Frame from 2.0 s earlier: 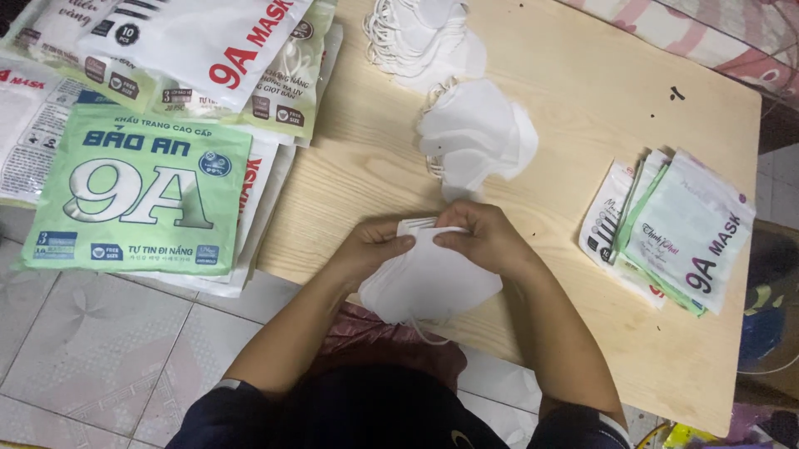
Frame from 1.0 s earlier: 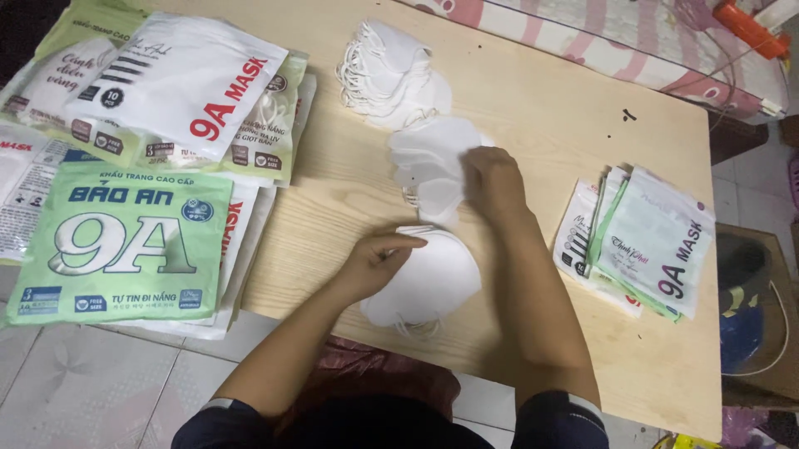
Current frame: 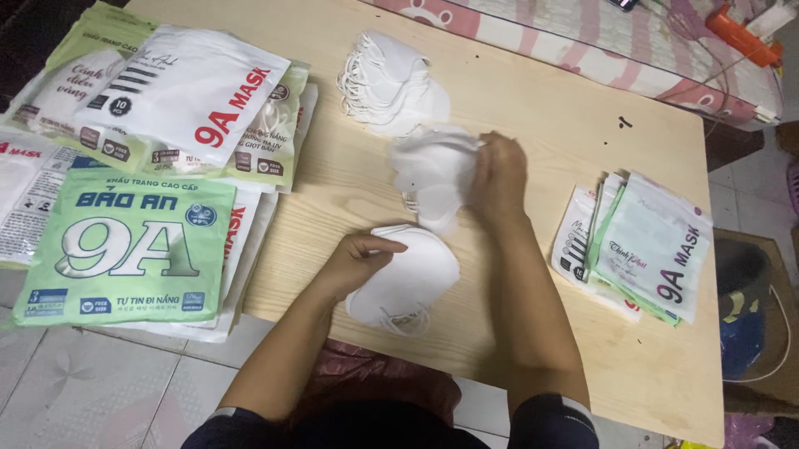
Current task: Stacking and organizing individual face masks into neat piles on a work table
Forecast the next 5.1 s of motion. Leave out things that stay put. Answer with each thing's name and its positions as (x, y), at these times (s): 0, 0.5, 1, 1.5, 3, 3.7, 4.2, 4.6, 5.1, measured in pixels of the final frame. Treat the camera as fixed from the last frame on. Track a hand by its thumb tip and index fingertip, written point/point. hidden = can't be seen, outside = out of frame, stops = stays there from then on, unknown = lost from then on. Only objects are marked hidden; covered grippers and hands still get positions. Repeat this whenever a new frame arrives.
white face mask: (437, 160) (430, 278) hidden hidden hidden hidden hidden hidden hidden
white face mask: hidden hidden hidden (433, 154) (412, 279) hidden hidden hidden hidden
white face mask: hidden hidden hidden hidden hidden (432, 158) (453, 293) (415, 281) hidden
left hand: (392, 255)/(402, 242) (383, 231)/(399, 243) (393, 241)/(398, 239) (394, 241)/(400, 239) (402, 246)/(410, 241) (395, 245)/(402, 240) (392, 244)/(399, 240) (396, 243)/(407, 242) (399, 246)/(405, 242)
right hand: (484, 144)/(480, 144) (424, 235)/(420, 221) (467, 188)/(460, 181) (461, 176)/(452, 162) (414, 241)/(412, 235) (461, 162)/(457, 161) (444, 247)/(433, 237) (419, 249)/(416, 233) (461, 201)/(454, 180)

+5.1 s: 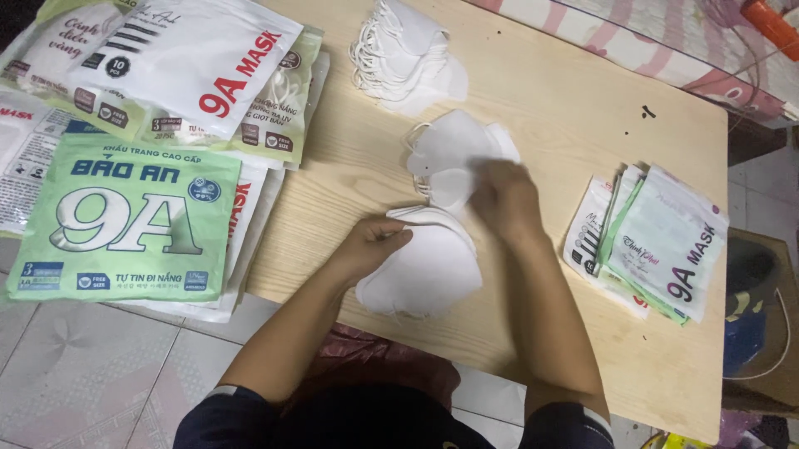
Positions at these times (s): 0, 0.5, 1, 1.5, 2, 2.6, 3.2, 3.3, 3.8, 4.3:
stack of white face masks: (422, 264) (423, 263) (402, 264) (415, 266) (421, 264) (423, 262) (425, 265) (425, 264) (426, 266) (421, 237)
loose bunch of white face masks: (459, 155) (459, 155) (459, 155) (459, 155) (459, 155) (463, 156) (577, 169) (572, 177) (497, 195) (499, 200)
white face mask: hidden (446, 140) (471, 282) (425, 269) hidden hidden hidden hidden hidden hidden
left hand: (409, 232)/(415, 227) (407, 231)/(414, 227) (404, 229)/(411, 226) (406, 229)/(414, 229) (410, 234)/(414, 230) (409, 233)/(414, 229) (411, 234)/(417, 240) (411, 233)/(416, 232) (406, 235)/(410, 233) (397, 205)/(398, 201)
right hand: (476, 188)/(471, 165) (490, 159)/(480, 151) (469, 229)/(462, 216) (428, 235)/(428, 227) (494, 185)/(493, 162) (469, 168)/(486, 161) (604, 151)/(626, 131) (589, 160)/(612, 126) (469, 173)/(490, 157) (499, 191)/(517, 168)

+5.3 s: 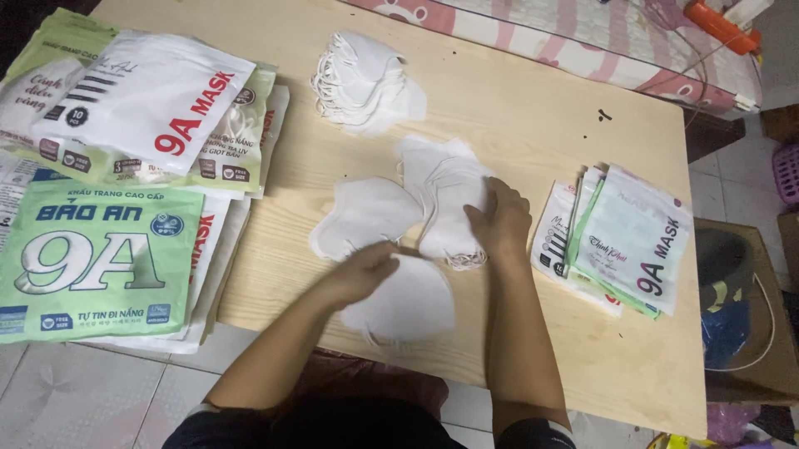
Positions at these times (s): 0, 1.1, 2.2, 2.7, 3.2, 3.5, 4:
stack of white face masks: (399, 299) (402, 269) (399, 275) stops
white face mask: hidden hidden hidden hidden hidden (461, 212) (482, 206)
left hand: (397, 263)/(407, 260) (386, 233)/(398, 231) stops
right hand: (470, 210)/(490, 182) (434, 234)/(438, 229) (468, 215)/(496, 191) (466, 217)/(498, 195) (472, 217)/(490, 196) (477, 219)/(502, 180) (524, 200)/(524, 198)

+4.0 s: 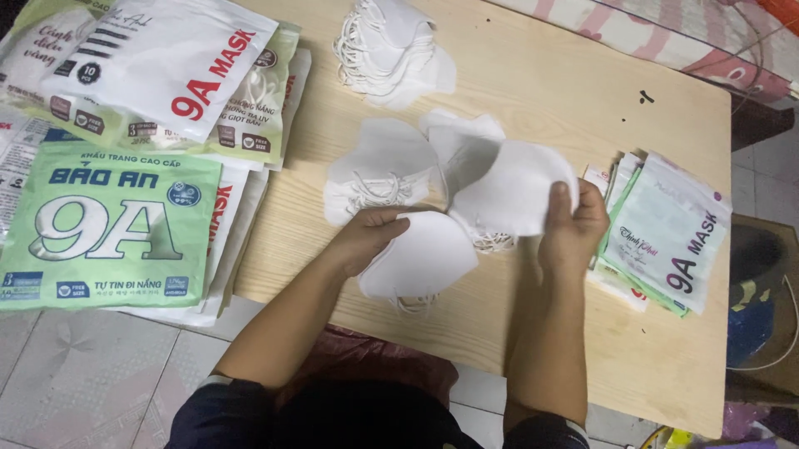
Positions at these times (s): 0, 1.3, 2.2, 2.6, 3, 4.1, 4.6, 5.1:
white face mask: hidden hidden (487, 199) (521, 213) (432, 260) hidden hidden hidden
white face mask: hidden hidden hidden hidden hidden hidden (482, 195) (515, 189)
right hand: (561, 186)/(562, 184) (501, 190)/(520, 165) (508, 194)/(517, 182) (537, 209)/(557, 194) (439, 245)/(455, 241) (500, 186)/(523, 167) (499, 189)/(508, 163) (544, 183)/(554, 175)

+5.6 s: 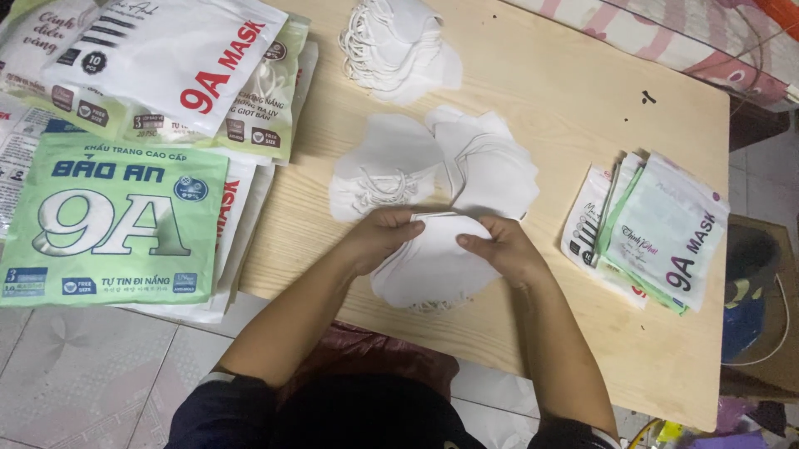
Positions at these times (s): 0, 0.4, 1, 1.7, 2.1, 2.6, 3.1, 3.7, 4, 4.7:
white face mask: hidden hidden (486, 192) (452, 260) (441, 260) hidden hidden hidden hidden hidden
white face mask: hidden hidden hidden hidden hidden hidden (488, 195) (449, 265) (445, 265) hidden
right hand: (452, 234)/(460, 238) (487, 202)/(489, 202) (502, 176)/(515, 170) (469, 233)/(478, 232) (466, 235)/(473, 236) (494, 181)/(505, 170) (493, 185)/(510, 167) (462, 239)/(468, 242) (464, 238)/(471, 246) (489, 168)/(503, 147)

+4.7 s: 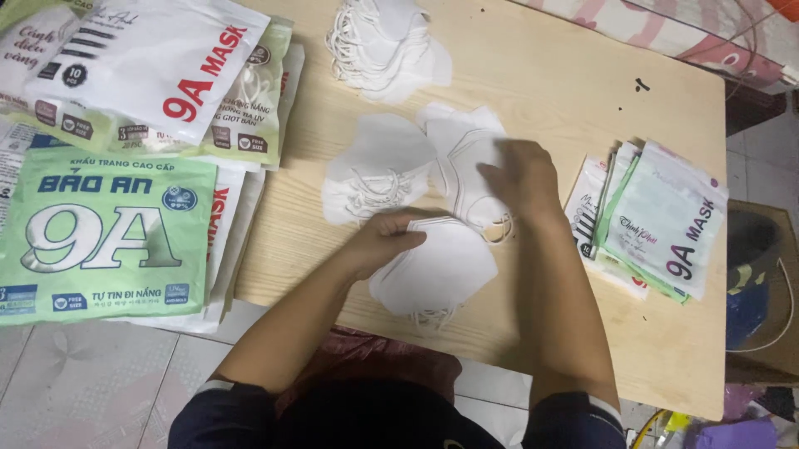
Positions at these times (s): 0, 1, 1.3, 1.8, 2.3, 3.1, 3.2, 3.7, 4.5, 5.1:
white face mask: hidden hidden hidden (482, 181) (527, 183) (440, 263) (438, 264) hidden hidden hidden
white face mask: hidden hidden hidden hidden hidden hidden hidden (478, 179) (499, 200) (439, 262)
left hand: (428, 232)/(439, 215) (427, 232)/(438, 216) (428, 234)/(439, 219) (430, 238)/(440, 221) (429, 233)/(439, 219) (430, 243)/(440, 225) (434, 239)/(443, 224) (431, 225)/(439, 217) (420, 227)/(436, 221) (421, 218)/(431, 222)
right hand: (484, 165)/(497, 143) (483, 172)/(498, 138) (485, 176)/(497, 144) (485, 175)/(497, 145) (554, 170)/(564, 163) (465, 237)/(470, 239) (463, 239)/(467, 241) (483, 172)/(501, 142) (547, 172)/(557, 166) (479, 195)/(483, 193)

